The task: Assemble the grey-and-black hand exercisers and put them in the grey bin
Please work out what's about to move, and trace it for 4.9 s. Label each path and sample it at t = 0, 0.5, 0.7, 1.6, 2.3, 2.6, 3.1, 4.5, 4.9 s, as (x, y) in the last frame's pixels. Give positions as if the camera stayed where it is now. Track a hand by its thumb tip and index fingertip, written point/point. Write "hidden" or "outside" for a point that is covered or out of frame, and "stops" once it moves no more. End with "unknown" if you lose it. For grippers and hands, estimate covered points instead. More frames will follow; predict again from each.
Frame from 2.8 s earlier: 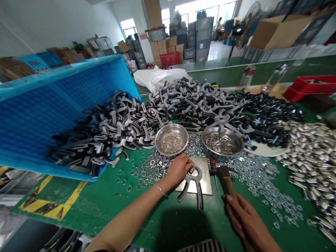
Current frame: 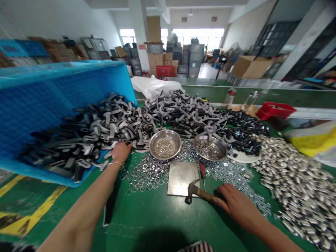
wooden-handled claw hammer: (213, 200) (238, 210) stops
grey-and-black T-topped exerciser handle: hidden (171, 172) hidden hidden (184, 183) (176, 184) (179, 183) hidden (169, 182)
silver coil spring: hidden hidden (250, 175) (236, 188) (201, 186) (205, 186) (197, 184) (175, 174) (169, 181)
left hand: (133, 143)/(128, 147) (175, 174)/(175, 171) (215, 183)/(215, 184) (218, 177)/(219, 179) (201, 192)/(199, 189) (178, 190)/(183, 180) (181, 189)/(183, 175) (179, 179)/(178, 173) (173, 181)/(175, 178)
right hand: (215, 197)/(218, 196) (247, 176)/(248, 175) (247, 176)/(250, 176) (239, 182)/(239, 182) (203, 186)/(202, 191) (202, 187)/(204, 186) (196, 184)/(197, 182) unknown

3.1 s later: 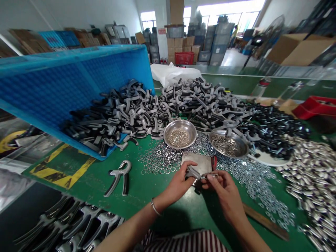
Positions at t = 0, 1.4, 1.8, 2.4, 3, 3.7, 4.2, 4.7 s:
grey-and-black T-topped exerciser handle: (192, 173) hidden (181, 170) (172, 173) (191, 171) (188, 173) (186, 175) (190, 178)
silver coil spring: (211, 176) (186, 164) (180, 170) (168, 164) (186, 162) (185, 166) (184, 169) (190, 174)
left hand: (193, 178)/(196, 166) (192, 169)/(191, 163) (187, 169)/(188, 167) (172, 163)/(175, 168) (191, 161)/(193, 167) unknown

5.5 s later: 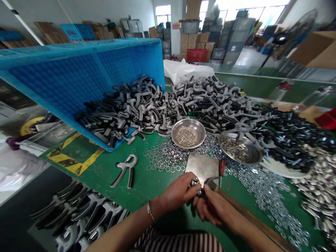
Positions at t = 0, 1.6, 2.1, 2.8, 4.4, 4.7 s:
wooden-handled claw hammer: (236, 204) (254, 211) (255, 202) (251, 207) (239, 192) (239, 192)
grey-and-black T-topped exerciser handle: (194, 184) (207, 170) (207, 170) (203, 167) hidden hidden
silver coil spring: (195, 181) hidden (213, 166) (211, 166) hidden hidden
left hand: (200, 184)/(200, 187) (234, 147)/(233, 149) (225, 205)/(223, 204) (206, 161)/(203, 163) (187, 107)/(184, 106) (184, 102)/(182, 100)
right hand: (202, 190)/(199, 207) (254, 214)/(251, 211) (232, 203)/(231, 210) (252, 213)/(248, 212) unknown

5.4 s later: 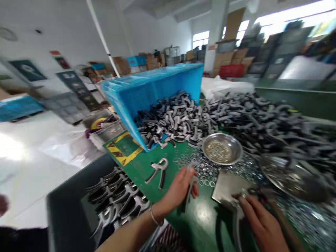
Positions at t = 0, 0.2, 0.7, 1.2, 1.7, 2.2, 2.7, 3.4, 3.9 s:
grey-and-black T-topped exerciser handle: hidden (242, 231) (245, 231) (238, 214) (234, 203) (233, 200) stops
grey-and-black hooked exerciser handle: (190, 186) (219, 206) (226, 201) (229, 223) (239, 187) (232, 190) (232, 190) (232, 190) (236, 184)
silver coil spring: hidden (244, 201) (247, 204) (254, 227) hidden hidden hidden (244, 192) (244, 190)
left hand: (189, 164)/(192, 170) (229, 192)/(232, 203) (239, 201)/(236, 207) outside/(239, 220) (251, 193)/(239, 184) (276, 172)/(274, 175) (278, 168)/(284, 170) (228, 182)/(226, 181) (239, 187)/(237, 188)

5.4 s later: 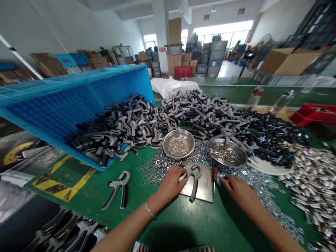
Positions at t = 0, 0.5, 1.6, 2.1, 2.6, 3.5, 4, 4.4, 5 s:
grey-and-black T-topped exerciser handle: (183, 177) (186, 182) (187, 179) (187, 179) (186, 178) (186, 183) (186, 183) (186, 186) (186, 187)
red-handled screwdriver: (215, 176) (223, 168) (194, 153) (203, 163) (191, 160) stops
left hand: (186, 177)/(188, 172) (189, 186)/(188, 174) (190, 185)/(187, 174) (190, 185)/(187, 174) (189, 184)/(186, 174) (171, 145)/(172, 148) (172, 146)/(173, 146) (190, 174)/(189, 175) (186, 182)/(192, 175)
right hand: (223, 178)/(225, 183) (216, 169)/(216, 169) (195, 153)/(194, 160) (201, 167)/(202, 167) (193, 166)/(196, 168) (177, 151)/(178, 152) (178, 145)/(179, 146) (196, 176)/(196, 178) (192, 176)/(190, 177)

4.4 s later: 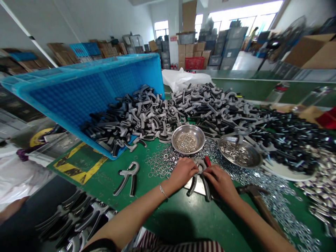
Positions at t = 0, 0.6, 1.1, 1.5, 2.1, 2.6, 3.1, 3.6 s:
wooden-handled claw hammer: (265, 211) (265, 211) (265, 211) (265, 211) (266, 212) (227, 182) (233, 186) (242, 202)
grey-and-black T-topped exerciser handle: (194, 182) (193, 184) (193, 180) (192, 177) (191, 176) (191, 176) (193, 182) (195, 180)
left hand: (199, 171)/(197, 172) (194, 178)/(200, 172) (180, 144)/(181, 146) (180, 143)/(181, 145) (184, 144)/(186, 144) (186, 156)/(187, 153) (197, 170)/(197, 171) (203, 162)/(203, 165)
right hand: (205, 174)/(205, 176) (201, 173)/(198, 174) (213, 184)/(201, 175) (212, 184)/(200, 175) (269, 225)/(276, 227) (221, 183)/(221, 189) (228, 181)/(228, 192) (239, 198)/(233, 206)

